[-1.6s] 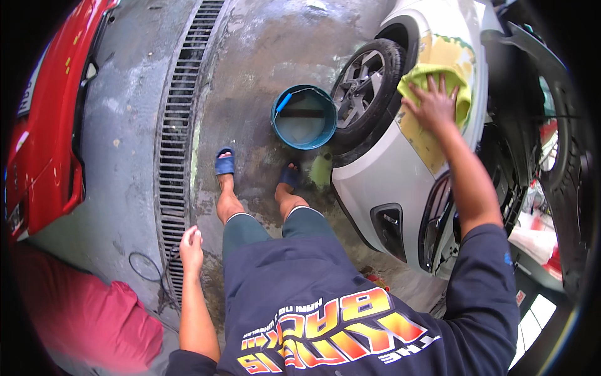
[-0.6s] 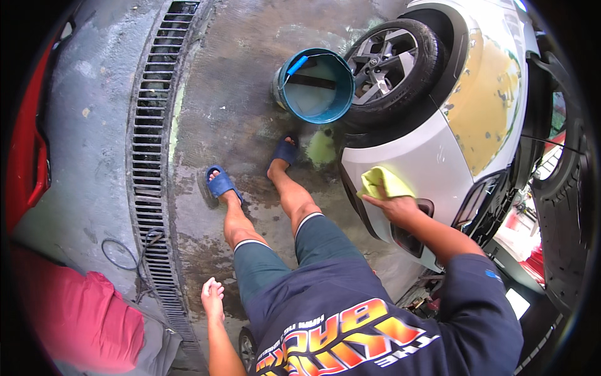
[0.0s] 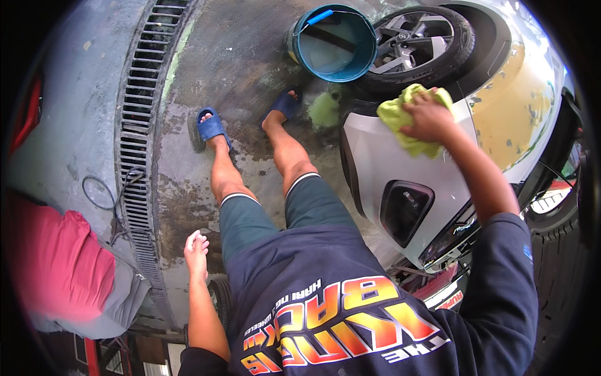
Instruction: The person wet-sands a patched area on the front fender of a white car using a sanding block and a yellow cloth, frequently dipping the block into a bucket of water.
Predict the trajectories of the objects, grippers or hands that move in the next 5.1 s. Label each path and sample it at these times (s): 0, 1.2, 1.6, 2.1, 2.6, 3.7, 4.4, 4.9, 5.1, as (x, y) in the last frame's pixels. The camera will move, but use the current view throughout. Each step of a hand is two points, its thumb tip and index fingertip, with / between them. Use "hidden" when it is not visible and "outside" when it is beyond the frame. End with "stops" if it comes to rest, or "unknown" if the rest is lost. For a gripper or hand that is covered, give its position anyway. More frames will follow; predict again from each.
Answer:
yellow cloth: (415, 118) (443, 107) (500, 77) (467, 103) (470, 100) (407, 78) (431, 80) (467, 47) (461, 58)
left hand: (200, 236)/(200, 231) (193, 173)/(192, 167) (183, 158)/(183, 158) (155, 73)/(156, 76) (192, 18)/(191, 26) (426, 68)/(428, 74) (438, 85)/(430, 86) (476, 53)/(468, 49) (465, 67)/(461, 70)
right hand: (405, 131)/(407, 105) (428, 120)/(431, 98) (491, 82)/(490, 65) (467, 111)/(464, 91) (462, 109)/(460, 92) (524, 151)/(531, 139) (522, 149)/(538, 149) (521, 153)/(537, 151) (520, 156)/(535, 153)

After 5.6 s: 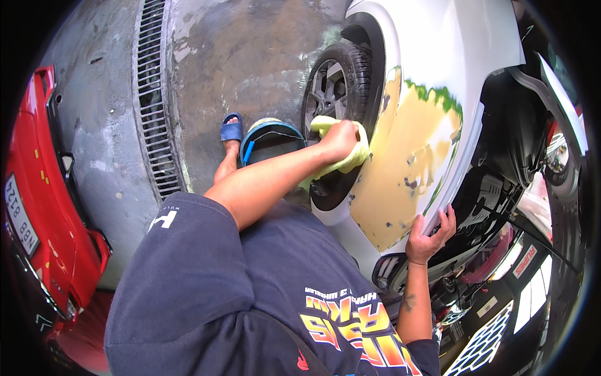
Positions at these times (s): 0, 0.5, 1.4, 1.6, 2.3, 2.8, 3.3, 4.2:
yellow cloth: (346, 147) (361, 54) (326, 122) (316, 131) (353, 129) (348, 126) (357, 137) (369, 108)
left hand: (363, 141)/(357, 140) (373, 45)/(373, 48) (328, 125)/(337, 126) (312, 88)/(335, 115) (359, 121)/(358, 120) (370, 109)/(368, 111) (372, 116)/(371, 118) (378, 86)/(376, 86)

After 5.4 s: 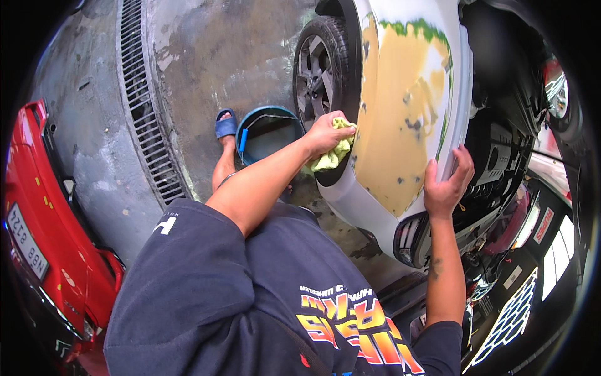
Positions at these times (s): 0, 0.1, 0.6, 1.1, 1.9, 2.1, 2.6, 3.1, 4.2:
yellow cloth: (333, 146) (329, 159) (317, 176) (338, 65) (401, 113) outside (363, 110) (359, 208) outside
left hand: (355, 129)/(347, 129) (351, 146)/(343, 145) (310, 146)/(319, 148) (376, 49)/(358, 37) (396, 131)/(429, 129) outside (384, 115)/(356, 77) (366, 217)/(367, 198) outside
right hand: (435, 162)/(456, 148) (436, 158)/(456, 146) (438, 149)/(458, 139) (433, 164)/(452, 151) (437, 171)/(449, 156) (436, 166)/(450, 151) (435, 159)/(451, 145) (451, 256)/(462, 230) (417, 236)/(432, 221)

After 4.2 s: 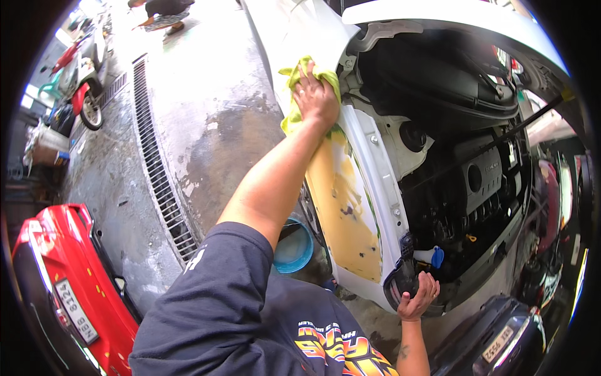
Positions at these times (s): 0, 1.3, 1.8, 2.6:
yellow cloth: (308, 94) (327, 233) (385, 298) (246, 309)
left hand: (325, 80)/(310, 64) (336, 223)/(309, 212) (393, 291)/(392, 283) (242, 297)/(239, 297)
right hand: (407, 291)/(422, 273) (402, 281)/(424, 267) (419, 312)/(440, 297) (329, 368)/(333, 363)

